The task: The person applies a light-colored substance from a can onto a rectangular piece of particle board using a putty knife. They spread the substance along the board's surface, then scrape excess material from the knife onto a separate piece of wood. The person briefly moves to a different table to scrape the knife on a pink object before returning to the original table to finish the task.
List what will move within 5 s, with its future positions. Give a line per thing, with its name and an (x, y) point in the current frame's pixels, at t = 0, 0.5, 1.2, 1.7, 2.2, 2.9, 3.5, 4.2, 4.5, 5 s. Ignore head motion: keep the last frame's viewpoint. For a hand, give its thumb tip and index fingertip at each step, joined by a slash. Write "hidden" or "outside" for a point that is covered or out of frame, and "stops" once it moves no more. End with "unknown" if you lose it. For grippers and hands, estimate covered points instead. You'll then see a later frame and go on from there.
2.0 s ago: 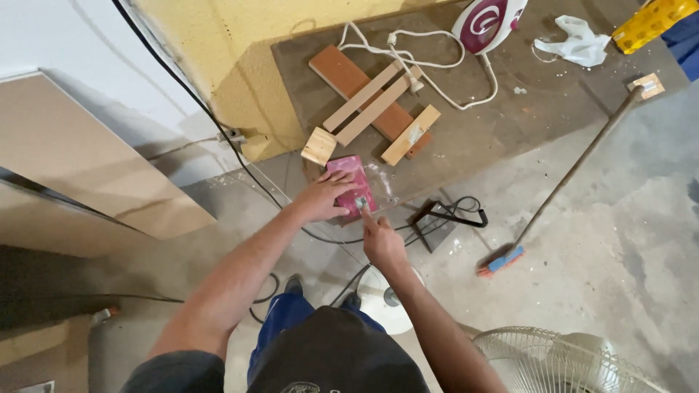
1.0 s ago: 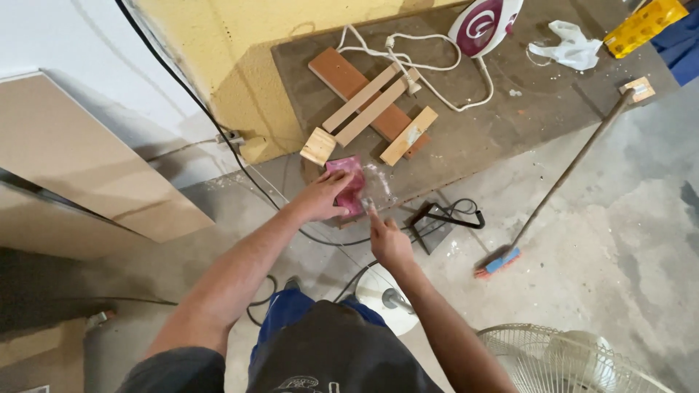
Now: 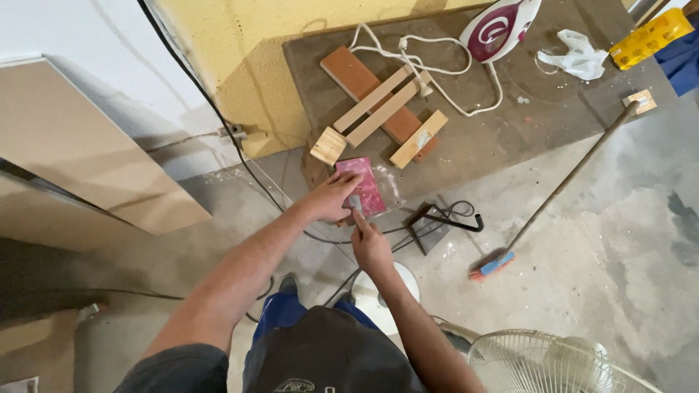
putty knife with wooden handle: (359, 217) (360, 216) (363, 219) (363, 218) (364, 232) (368, 238) (374, 231) (378, 227) (377, 237) (373, 227)
left hand: (347, 217)/(361, 176) (349, 217)/(362, 173) (343, 206)/(360, 176) stops
right hand: (355, 231)/(353, 212) (355, 228)/(353, 212) (361, 232)/(358, 210) (358, 228)/(354, 206) (365, 248)/(359, 223) (367, 256)/(364, 232) (378, 252)/(372, 224) (377, 253)/(379, 223) (375, 243)/(374, 231) (375, 233)/(367, 232)

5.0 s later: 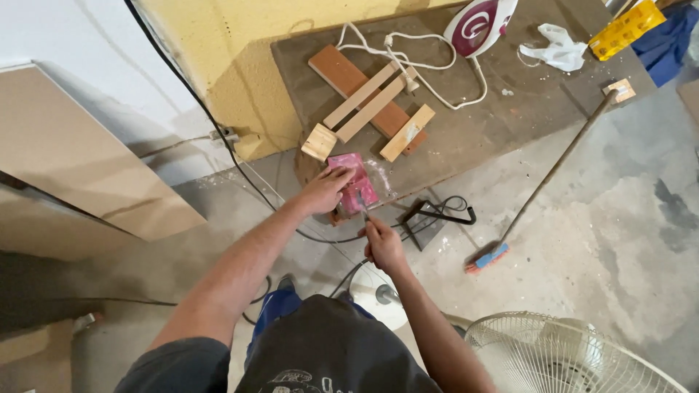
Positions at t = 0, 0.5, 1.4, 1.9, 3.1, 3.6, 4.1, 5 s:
putty knife with wooden handle: (367, 221) (371, 236) (382, 228) (378, 223) (375, 227) (382, 251) (381, 238) (378, 235)
pink sandpaper sheet: (353, 183) (352, 181) (358, 197) stops
left hand: (337, 196)/(353, 170) (338, 195)/(352, 170) (362, 191)/(369, 184) stops
right hand: (369, 226)/(361, 226) (373, 247)/(372, 237) (382, 240)/(384, 215) (379, 237)/(377, 215) (374, 215)/(369, 226) (380, 237)/(377, 248) (379, 229)/(375, 241) (376, 243)/(377, 226)

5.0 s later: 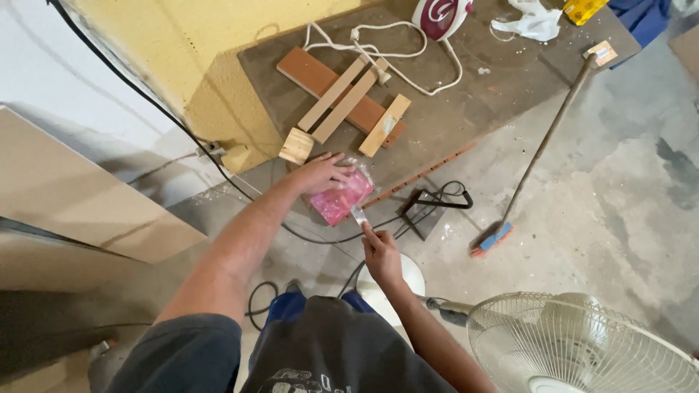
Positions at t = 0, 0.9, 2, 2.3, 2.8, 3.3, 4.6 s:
putty knife with wooden handle: (367, 231) (368, 242) (295, 270) (370, 195) (378, 170) (367, 176) (390, 172)
pink sandpaper sheet: (341, 195) (341, 195) (346, 187) (346, 187) (354, 183) stops
left hand: (343, 190)/(351, 184) (343, 190)/(351, 184) (270, 247)/(270, 246) (285, 236)/(284, 240) (341, 184)/(343, 176) (341, 195)/(344, 183) (343, 185)/(344, 180)
right hand: (366, 239)/(364, 222) (372, 235)/(368, 241) (296, 273)/(279, 262) (363, 200)/(362, 209) (373, 177)/(388, 186) (363, 184)/(376, 183) (381, 172)/(370, 173)

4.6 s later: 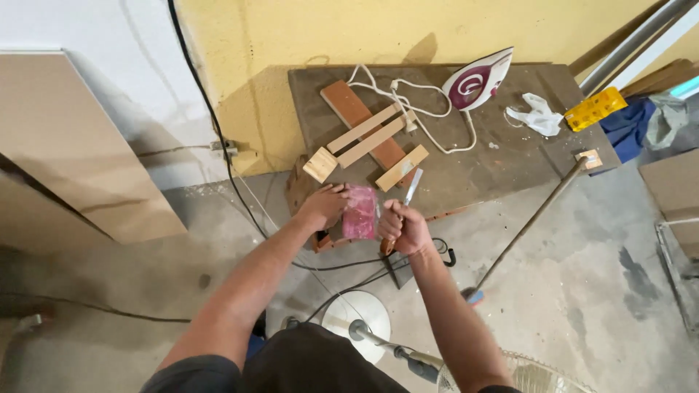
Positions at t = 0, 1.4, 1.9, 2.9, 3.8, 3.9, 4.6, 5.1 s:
putty knife with wooden handle: (403, 207) (378, 207) (390, 185) outside outside outside outside outside
left hand: (351, 210)/(352, 206) (350, 209)/(353, 202) (344, 213)/(342, 206) outside outside outside outside outside
right hand: (394, 205)/(385, 204) (380, 213)/(370, 199) (376, 199)/(375, 192) outside outside outside outside outside

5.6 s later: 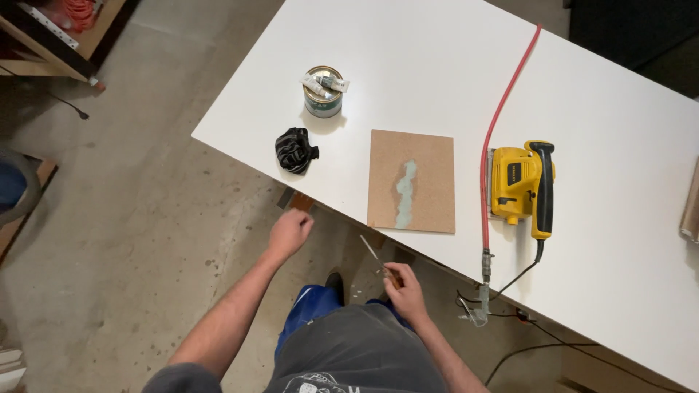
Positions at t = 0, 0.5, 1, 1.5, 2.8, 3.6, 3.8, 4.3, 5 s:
putty knife with wooden handle: (382, 266) (419, 299) (424, 298) (364, 222) (355, 211) (356, 214) (357, 218) (386, 264) (426, 279)
crumpled black rag: (295, 150) (353, 210) (336, 185) (275, 270) (276, 293) (275, 293) (279, 282) (339, 247) (301, 175)
left hand: (312, 222)/(311, 221) (357, 217)/(365, 222) (331, 200)/(347, 188) (273, 275)/(277, 263) (270, 298)/(274, 284) (267, 299)/(274, 284) (271, 287)/(278, 271) (333, 254)/(343, 250) (304, 188)/(317, 184)
right hand: (386, 280)/(386, 265) (421, 311)/(421, 299) (426, 311)/(428, 299) (367, 235)/(362, 222) (360, 221)/(358, 219) (363, 222)/(358, 223) (358, 228)/(357, 227) (391, 273)/(387, 262) (432, 290)/(427, 277)

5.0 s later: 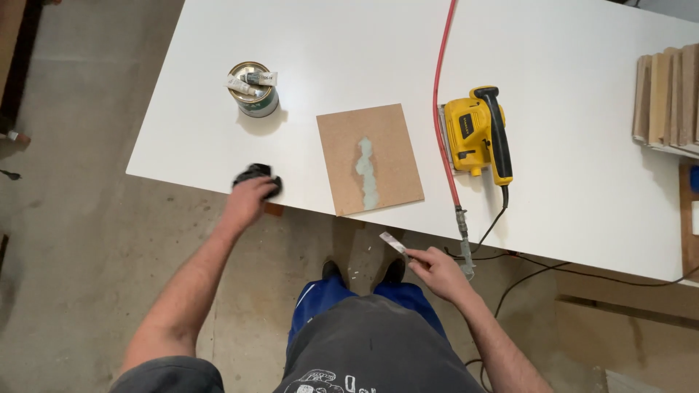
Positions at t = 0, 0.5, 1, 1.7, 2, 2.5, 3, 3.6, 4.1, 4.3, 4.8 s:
putty knife with wooden handle: (406, 252) (410, 234) (403, 242) (296, 192) (260, 167) (268, 170) stops
crumpled black rag: (258, 181) (243, 175) (299, 192) (249, 165) stops
square particle board with filler patch: (369, 159) (369, 159) (369, 159) (369, 159) (369, 159) (369, 159) (375, 159) (398, 185) (443, 228) (483, 270) outside
left hand: (263, 195)/(276, 187) (254, 191)/(259, 171) (305, 205)/(317, 200) (273, 278)/(269, 268) (271, 336)/(269, 330) (309, 223)/(309, 218) (341, 180)/(337, 176) (337, 208)/(338, 197) (380, 234)/(376, 230) (422, 272)/(423, 260) outside
right hand: (413, 264)/(406, 252) (416, 246)/(411, 237) (409, 254)/(402, 242) (297, 199)/(300, 194) (267, 173)/(267, 167) (397, 196)/(396, 199) (424, 184)/(424, 175) (447, 197)/(446, 174) (501, 257)/(492, 242) (546, 303)/(535, 283) outside

